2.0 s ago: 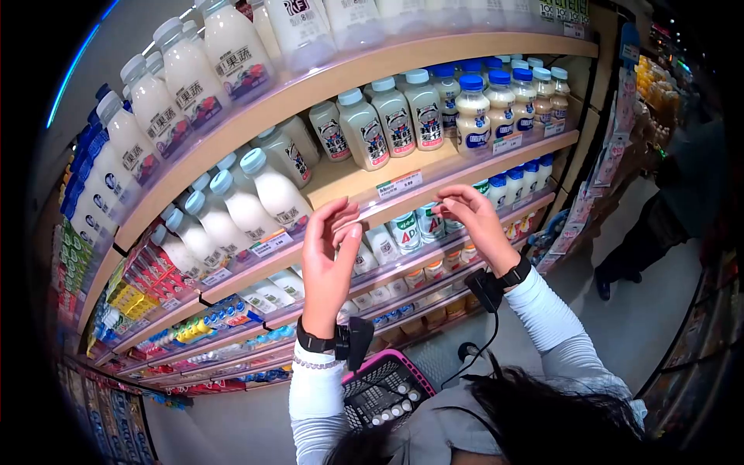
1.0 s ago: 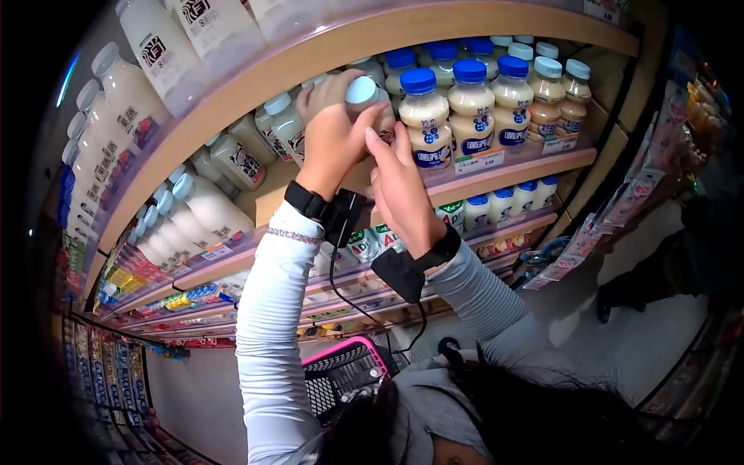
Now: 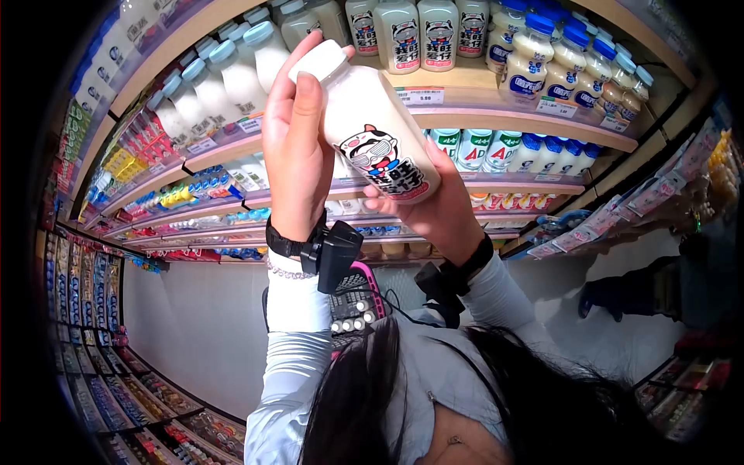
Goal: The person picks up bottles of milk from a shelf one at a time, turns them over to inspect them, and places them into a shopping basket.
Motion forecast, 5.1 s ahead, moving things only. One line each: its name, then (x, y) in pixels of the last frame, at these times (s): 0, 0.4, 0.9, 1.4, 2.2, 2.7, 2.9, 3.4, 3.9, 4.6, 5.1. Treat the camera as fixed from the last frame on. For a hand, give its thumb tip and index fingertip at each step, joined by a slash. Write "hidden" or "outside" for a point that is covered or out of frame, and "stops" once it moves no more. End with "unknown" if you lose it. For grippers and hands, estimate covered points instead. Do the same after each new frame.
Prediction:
white milk bottle with cartoon label: (371, 128) (312, 215) (259, 273) (232, 299) (223, 326) (209, 319) (211, 315) (215, 315) (224, 308) (239, 307) (235, 317)
left hand: (308, 73)/(318, 42) (231, 177)/(280, 149) (186, 246)/(222, 223) (165, 280)/(197, 247) (189, 337)/(231, 297) (178, 347)/(199, 299) (176, 347)/(193, 295) (183, 353)/(192, 292) (195, 345)/(201, 283) (219, 337)/(217, 278) (209, 334)/(221, 279)
right hand: (431, 138)/(379, 139) (363, 218)/(324, 221) (300, 283)/(290, 262) (260, 343)/(260, 289) (248, 336)/(208, 341) (244, 324)/(218, 323) (254, 313)/(220, 320) (258, 309)/(228, 323) (268, 302)/(231, 322) (267, 312)/(237, 331) (250, 330)/(224, 335)

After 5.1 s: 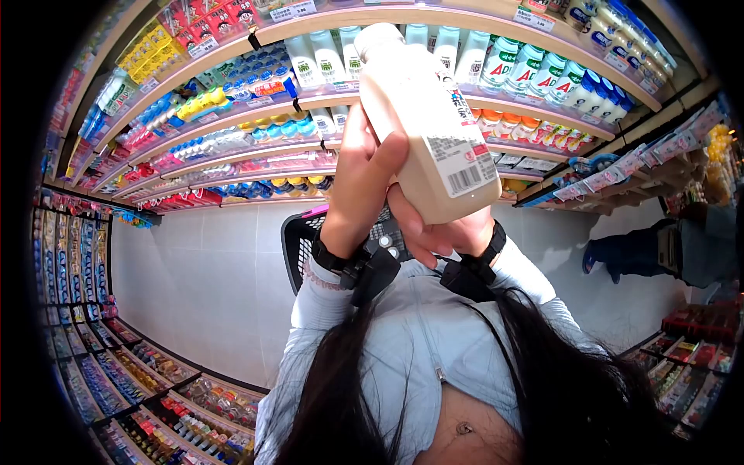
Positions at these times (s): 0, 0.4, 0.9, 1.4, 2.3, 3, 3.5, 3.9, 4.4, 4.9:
white milk bottle with cartoon label: (428, 130) (424, 135) (420, 141) (420, 153) (425, 169) (399, 183) (388, 227) (362, 239) (369, 241) (372, 245)
left hand: (409, 134)/(391, 92) (380, 136)/(394, 108) (366, 138)/(399, 122) (376, 163)/(400, 130) (369, 201)/(383, 127) (381, 176)/(367, 178) (384, 216)/(370, 220) (364, 234)/(351, 234) (373, 240)/(363, 242) (371, 239)/(365, 242)
right hand: (463, 141)/(381, 170) (451, 164)/(382, 179) (478, 149)/(379, 181) (465, 165)/(376, 201) (457, 186)/(385, 188) (418, 189)/(405, 164) (396, 229)/(384, 217) (365, 232)/(363, 234) (365, 228)/(367, 241) (370, 231)/(370, 241)

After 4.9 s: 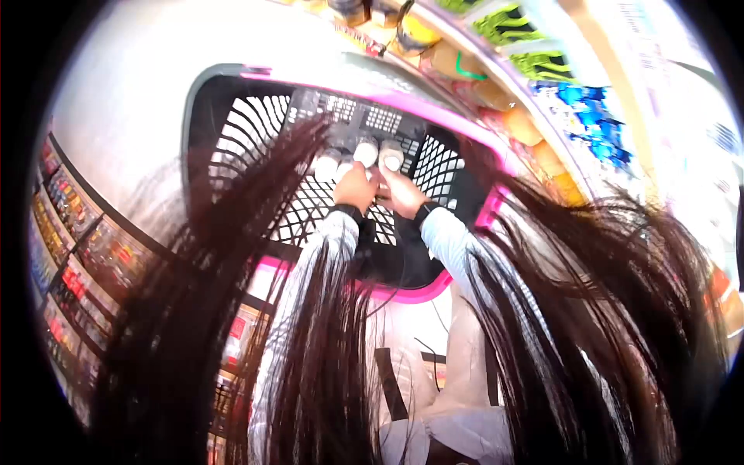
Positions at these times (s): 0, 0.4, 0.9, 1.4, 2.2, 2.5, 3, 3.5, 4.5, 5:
left hand: (375, 176)/(360, 170) (398, 327)/(385, 302) unknown
right hand: (383, 164)/(370, 172) (477, 315)/(445, 300) unknown

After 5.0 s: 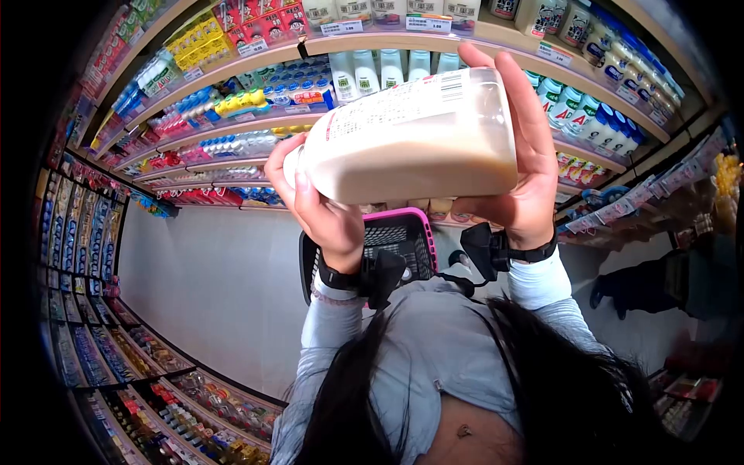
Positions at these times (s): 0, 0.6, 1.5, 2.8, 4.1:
white milk bottle with cartoon label: (409, 139) (413, 142) (444, 124) (487, 122) (383, 220)
left hand: (307, 170)/(294, 135) (326, 168)/(334, 141) (369, 180)/(386, 154) (446, 193)/(453, 161) (373, 224)/(360, 224)
right hand: (454, 232)/(501, 49) (418, 252)/(477, 51) (472, 204)/(496, 62) (492, 149)/(515, 64) (400, 203)/(391, 209)

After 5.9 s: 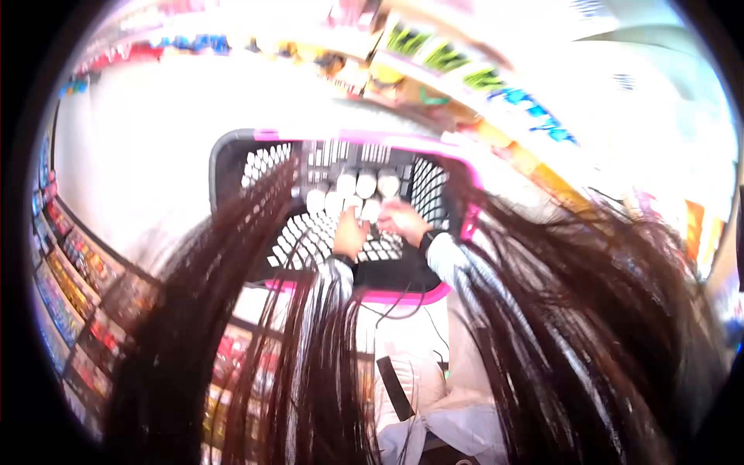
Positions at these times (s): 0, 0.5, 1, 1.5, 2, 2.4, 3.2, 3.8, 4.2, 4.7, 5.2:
left hand: (367, 221)/(354, 207) (529, 400)/(536, 378) unknown
right hand: (382, 213)/(380, 206) (619, 342)/(609, 339) unknown

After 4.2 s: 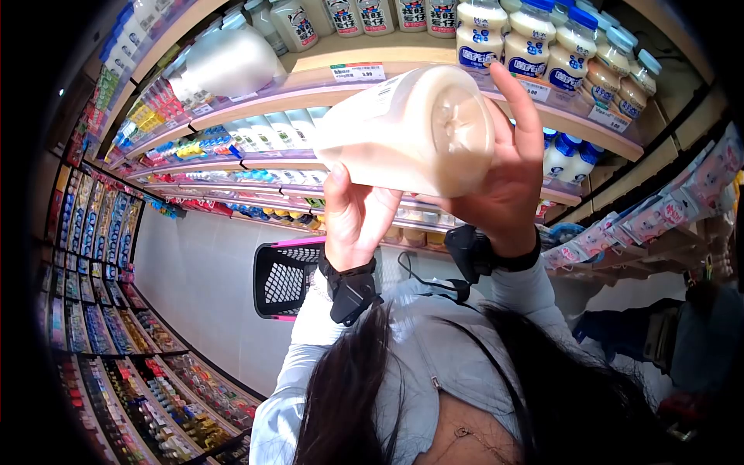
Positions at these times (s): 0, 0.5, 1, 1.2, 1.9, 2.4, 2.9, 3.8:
white milk bottle with cartoon label: (407, 131) (413, 134) (396, 123) (393, 122) (373, 153) (349, 235) (325, 277) (314, 279)
left hand: (336, 167)/(364, 117) (337, 165)/(391, 130) (350, 158)/(399, 132) (347, 158)/(399, 133) (342, 180)/(306, 141) (319, 246)/(312, 240) (314, 274)/(306, 275) (312, 283)/(308, 277)
right hand: (432, 205)/(486, 68) (405, 208)/(458, 72) (397, 191)/(431, 77) (396, 186)/(426, 78) (417, 152)/(399, 128) (355, 210)/(352, 214) (326, 265)/(326, 275) (308, 280)/(312, 279)

